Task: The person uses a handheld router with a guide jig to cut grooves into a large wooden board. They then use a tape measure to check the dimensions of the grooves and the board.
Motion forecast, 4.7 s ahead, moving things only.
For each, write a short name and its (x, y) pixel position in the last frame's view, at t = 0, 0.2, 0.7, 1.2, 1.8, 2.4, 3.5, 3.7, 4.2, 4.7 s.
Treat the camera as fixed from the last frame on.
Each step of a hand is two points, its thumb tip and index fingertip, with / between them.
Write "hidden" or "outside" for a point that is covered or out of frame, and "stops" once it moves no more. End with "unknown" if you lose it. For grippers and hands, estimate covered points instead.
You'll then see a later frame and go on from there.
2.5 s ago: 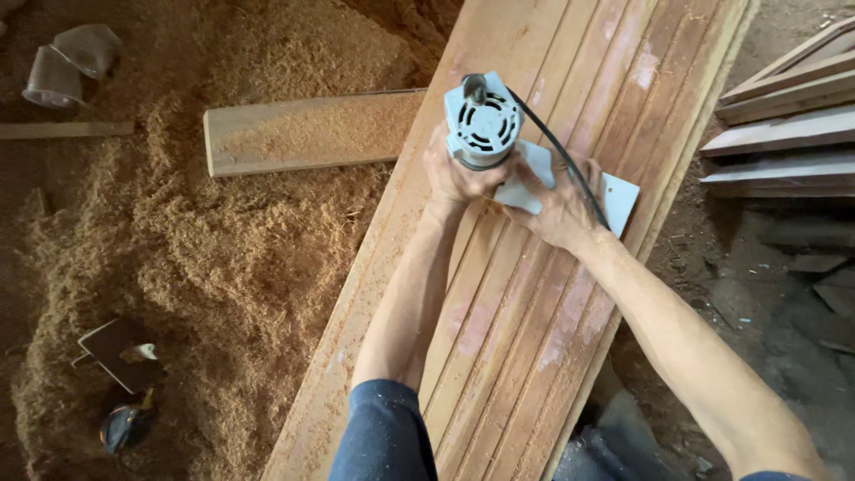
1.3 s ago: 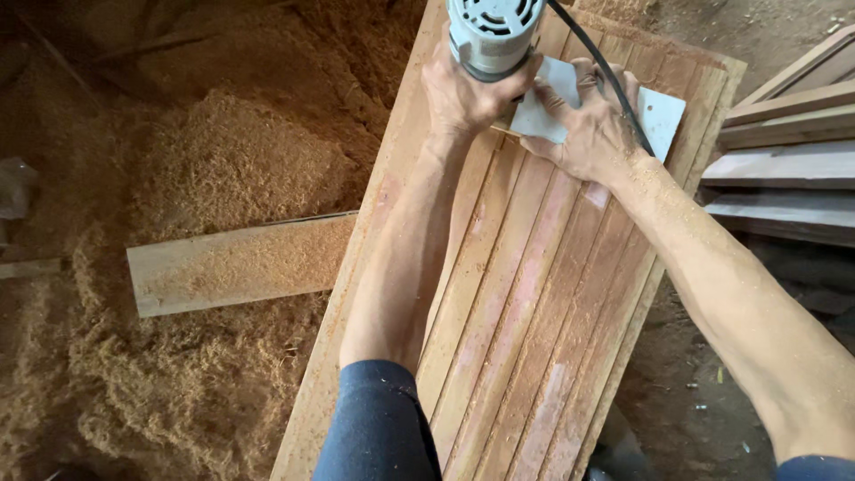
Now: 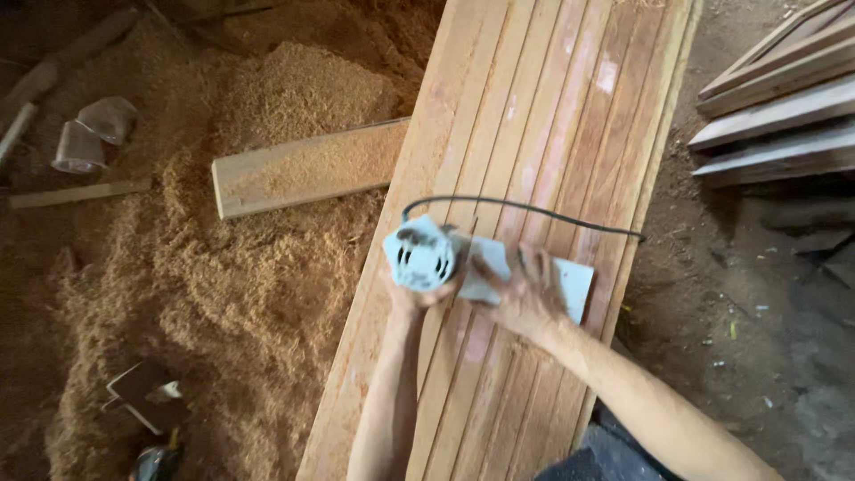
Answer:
handheld router with guide jig: (448, 265) (482, 165) outside outside (495, 85) (458, 231) outside outside (481, 156) (426, 359)
left hand: (447, 263)/(436, 234) (462, 162)/(467, 142) outside outside (517, 84)/(494, 53) (463, 221)/(445, 192) outside outside (497, 153)/(469, 124) (437, 365)/(412, 329)
right hand: (475, 311)/(474, 260) (502, 217)/(500, 172) (554, 27)/outside outside (518, 148)/(521, 97) (477, 275)/(482, 226) outside (551, 31)/outside (498, 210)/(500, 169) (451, 390)/(448, 347)

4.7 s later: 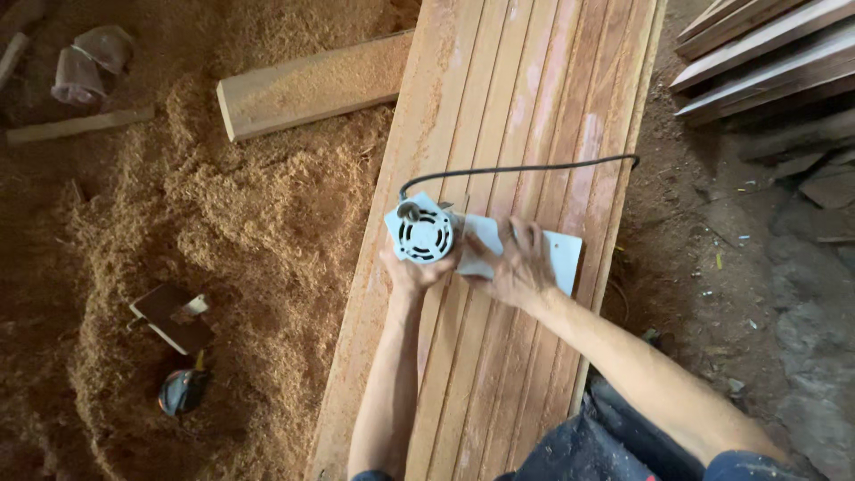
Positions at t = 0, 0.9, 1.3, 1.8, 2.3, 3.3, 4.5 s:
handheld router with guide jig: (448, 243) (475, 151) (468, 188) (412, 389) outside outside outside
left hand: (461, 240)/(435, 207) (480, 168)/(440, 126) (471, 209)/(434, 170) (426, 420)/(401, 374) outside outside outside
right hand: (470, 280)/(467, 236) (485, 207)/(499, 176) (477, 243)/(484, 208) (434, 420)/(436, 377) outside outside outside

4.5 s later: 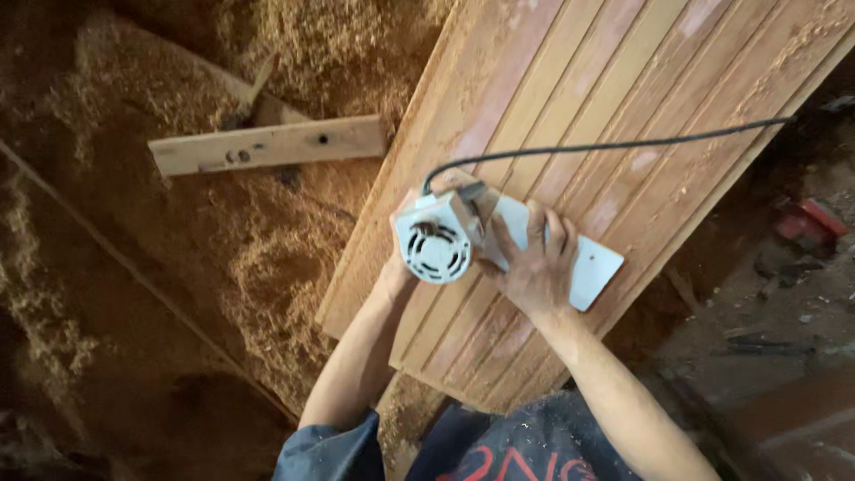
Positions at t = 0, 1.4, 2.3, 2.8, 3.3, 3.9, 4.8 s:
handheld router with guide jig: (461, 240) outside (428, 285) (383, 350) (387, 379) (442, 310) outside
left hand: (466, 226)/(453, 193) outside (389, 248)/(404, 240) (347, 339)/(367, 337) (374, 362)/(372, 346) (417, 314)/(412, 270) (610, 21)/outside
right hand: (479, 257)/(495, 213) (613, 37)/outside (436, 322)/(453, 276) (410, 373)/(414, 342) (394, 398)/(395, 369) (439, 326)/(442, 299) (580, 80)/(612, 13)

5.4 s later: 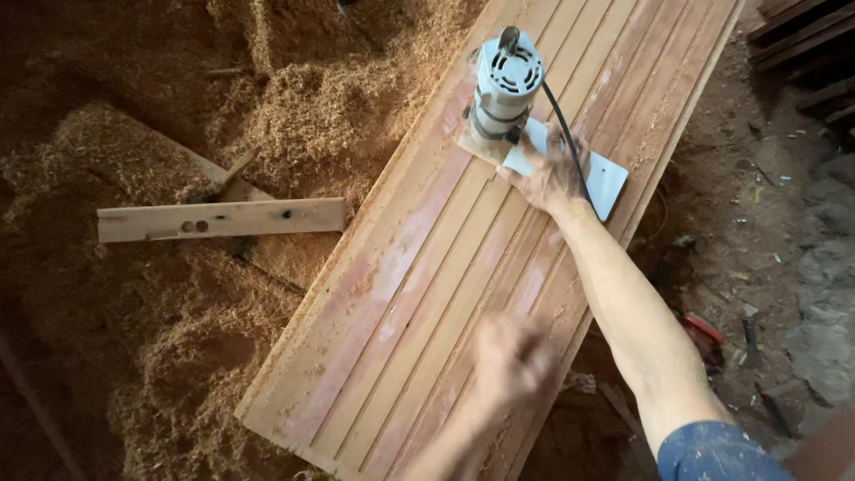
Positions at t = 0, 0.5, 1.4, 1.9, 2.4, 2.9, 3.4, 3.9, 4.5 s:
handheld router with guide jig: (510, 114) (537, 75) (545, 47) outside outside outside outside outside outside
left hand: (546, 336)/(538, 323) (544, 219)/(535, 206) (556, 132)/(537, 106) outside outside outside outside outside outside
right hand: (501, 173)/(518, 131) (524, 134)/(539, 93) (540, 104)/(556, 53) (562, 65)/(581, 23) outside outside outside outside outside

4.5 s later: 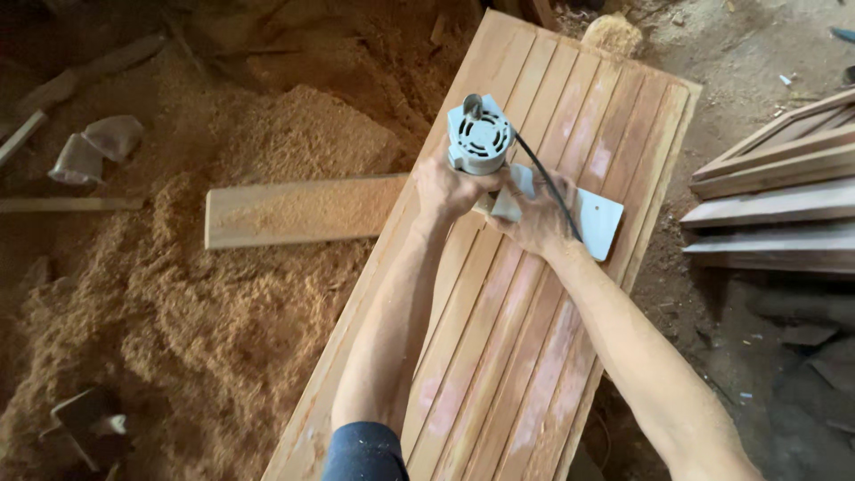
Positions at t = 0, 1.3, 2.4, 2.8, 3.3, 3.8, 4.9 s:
handheld router with guide jig: (494, 160) (587, 152) outside (454, 388) (504, 317) (477, 432) (477, 432)
left hand: (506, 176)/(472, 133) (606, 149)/(558, 98) outside outside outside outside outside
right hand: (492, 223)/(506, 177) (576, 164)/(554, 143) outside (455, 367)/(450, 344) (528, 284)/(507, 290) (534, 403)/(522, 386) outside/(151, 477)

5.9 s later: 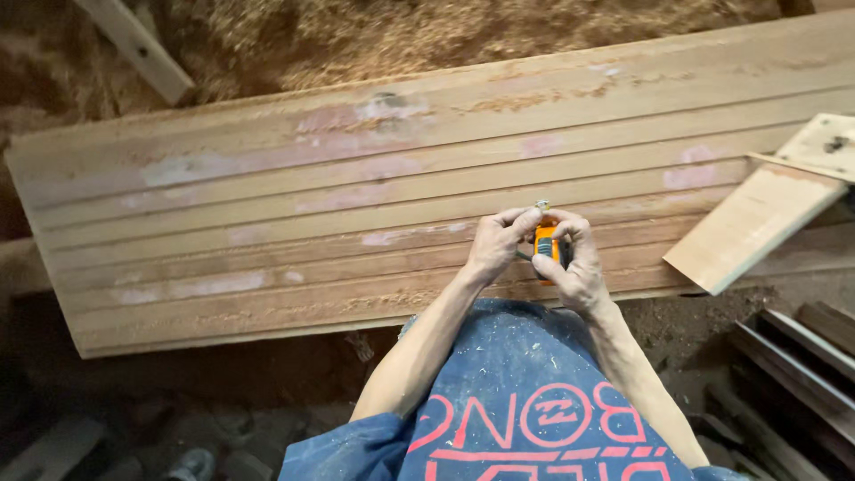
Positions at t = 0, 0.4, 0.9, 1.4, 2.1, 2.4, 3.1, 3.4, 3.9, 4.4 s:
orange and black tape measure: (548, 249) (581, 244) (536, 259) (518, 246) (512, 244) (517, 249) (478, 266) (469, 306) (461, 342) (494, 312)
left hand: (535, 216)/(543, 217) (574, 203)/(578, 209) (514, 91)/(505, 107) (510, 95)/(505, 76) (516, 113)/(510, 77) (517, 116)/(506, 77) (477, 234)/(482, 228) (462, 271)/(469, 282) (437, 311)/(446, 321) (453, 308)/(463, 312)
right hand: (538, 260)/(556, 235) (570, 253)/(606, 219) (540, 223)/(549, 218) (529, 217)/(536, 223) (524, 218)/(534, 219) (530, 210)/(539, 216) (476, 223)/(472, 227) (459, 229)/(462, 241) (423, 120)/(439, 128) (428, 66)/(439, 76)

